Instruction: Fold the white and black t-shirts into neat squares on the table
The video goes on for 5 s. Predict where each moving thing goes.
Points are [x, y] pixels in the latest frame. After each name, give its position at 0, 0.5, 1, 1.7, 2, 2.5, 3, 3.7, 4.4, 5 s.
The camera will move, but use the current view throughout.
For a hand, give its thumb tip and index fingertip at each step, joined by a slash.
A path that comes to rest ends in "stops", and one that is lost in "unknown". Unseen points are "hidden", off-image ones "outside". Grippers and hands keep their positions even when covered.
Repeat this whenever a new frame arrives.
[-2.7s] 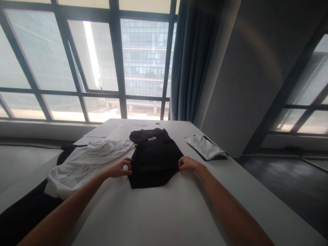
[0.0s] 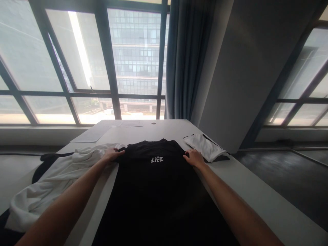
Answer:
black t-shirt with white and yellow print: [156, 190] [156, 184] [156, 182] [153, 185] [159, 185] [163, 185] stops
right hand: [183, 155]/[185, 153] [187, 158]/[188, 157] [193, 139]/[193, 137] [181, 154]/[185, 153] stops

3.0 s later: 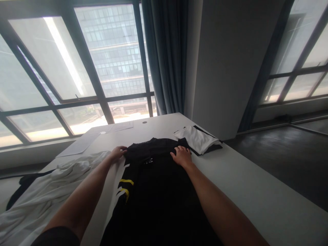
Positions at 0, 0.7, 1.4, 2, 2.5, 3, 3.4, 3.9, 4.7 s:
black t-shirt with white and yellow print: [156, 189] [156, 188] [157, 188] [156, 188] [157, 189] [157, 187] [148, 187] [150, 186] [145, 188]
left hand: [126, 151]/[127, 149] [139, 147]/[139, 146] [149, 153]/[148, 155] [132, 150]/[130, 147] [133, 153]/[132, 149] [136, 163]/[136, 157] [133, 160]/[134, 154] [138, 166]/[142, 160] [136, 162]/[137, 152]
right hand: [171, 152]/[174, 149] [172, 152]/[174, 149] [171, 152]/[174, 149] [172, 152]/[175, 149] [181, 149]/[186, 145] unknown

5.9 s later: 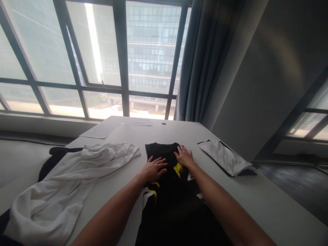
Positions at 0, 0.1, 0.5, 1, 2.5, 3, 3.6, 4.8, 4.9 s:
black t-shirt with white and yellow print: [168, 191] [170, 192] [170, 196] [168, 190] [185, 241] outside outside outside outside
left hand: [167, 170]/[170, 163] [167, 169]/[169, 165] [156, 155]/[159, 157] [157, 157]/[158, 155] outside outside outside outside outside
right hand: [174, 152]/[177, 147] [170, 159]/[173, 151] [167, 163]/[165, 157] [167, 151]/[166, 147] [220, 240]/[225, 229] outside outside/[204, 240] outside outside

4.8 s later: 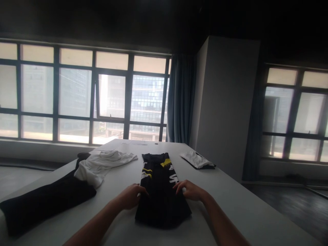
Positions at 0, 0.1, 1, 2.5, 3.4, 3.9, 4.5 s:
black t-shirt with white and yellow print: [160, 188] [160, 187] [157, 185] [156, 183] [158, 184] [158, 184] [157, 179]
left hand: [140, 198]/[149, 197] [139, 198]/[147, 198] [137, 191]/[140, 185] [147, 185]/[145, 176] [135, 186]/[141, 179] [131, 208]/[145, 187] [141, 190]/[147, 187]
right hand: [179, 198]/[176, 197] [178, 197]/[175, 198] [175, 186]/[173, 180] [165, 183]/[165, 177] [176, 185]/[174, 177] [180, 196]/[174, 181] [176, 188]/[173, 187]

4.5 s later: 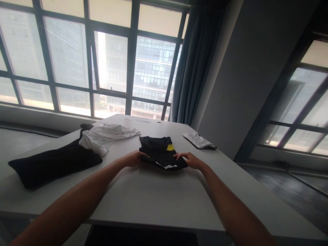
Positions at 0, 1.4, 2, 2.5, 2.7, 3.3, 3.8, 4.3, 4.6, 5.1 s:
black t-shirt with white and yellow print: [160, 154] [157, 161] [154, 161] [155, 162] [155, 161] [157, 162] [157, 165] [157, 165] [186, 158] [206, 158]
left hand: [145, 162]/[150, 160] [143, 155]/[141, 153] [159, 167]/[158, 159] [143, 156]/[134, 150] [141, 154]/[135, 149] [144, 153]/[143, 139] [140, 152]/[143, 142] [145, 156]/[143, 149] [142, 157]/[140, 153] [143, 158]/[140, 152]
right hand: [179, 163]/[176, 162] [175, 164]/[174, 164] [161, 162]/[160, 157] [168, 159]/[173, 159] [170, 158]/[172, 153] [171, 155]/[173, 149] [171, 158]/[169, 154] [172, 158]/[169, 154] [201, 154]/[201, 151] [191, 158]/[192, 152]

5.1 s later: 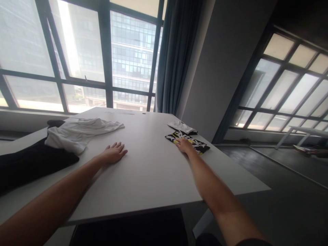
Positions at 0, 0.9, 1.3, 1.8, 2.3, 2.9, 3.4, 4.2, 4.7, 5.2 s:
black t-shirt with white and yellow print: [188, 143] [208, 147] [203, 148] [206, 149] [204, 147] stops
crumpled white t-shirt: [79, 132] [79, 132] [79, 132] [79, 132] [79, 130] [81, 130] [107, 129] [113, 134] [125, 139] [127, 138]
left hand: [126, 150]/[124, 146] [127, 152]/[125, 147] [126, 152]/[125, 146] [126, 152]/[124, 146] [105, 140]/[101, 137] [95, 136]/[95, 139] [134, 149]/[131, 150] [145, 151]/[145, 153] [125, 148]/[133, 146] [127, 149]/[132, 138]
right hand: [175, 145]/[175, 140] [196, 141]/[198, 138] [187, 145]/[187, 142] [192, 144]/[190, 139] [185, 144]/[185, 140] [182, 143]/[182, 141] [179, 143]/[178, 141] [149, 157]/[143, 149] [161, 144]/[157, 145] [163, 144]/[161, 145]

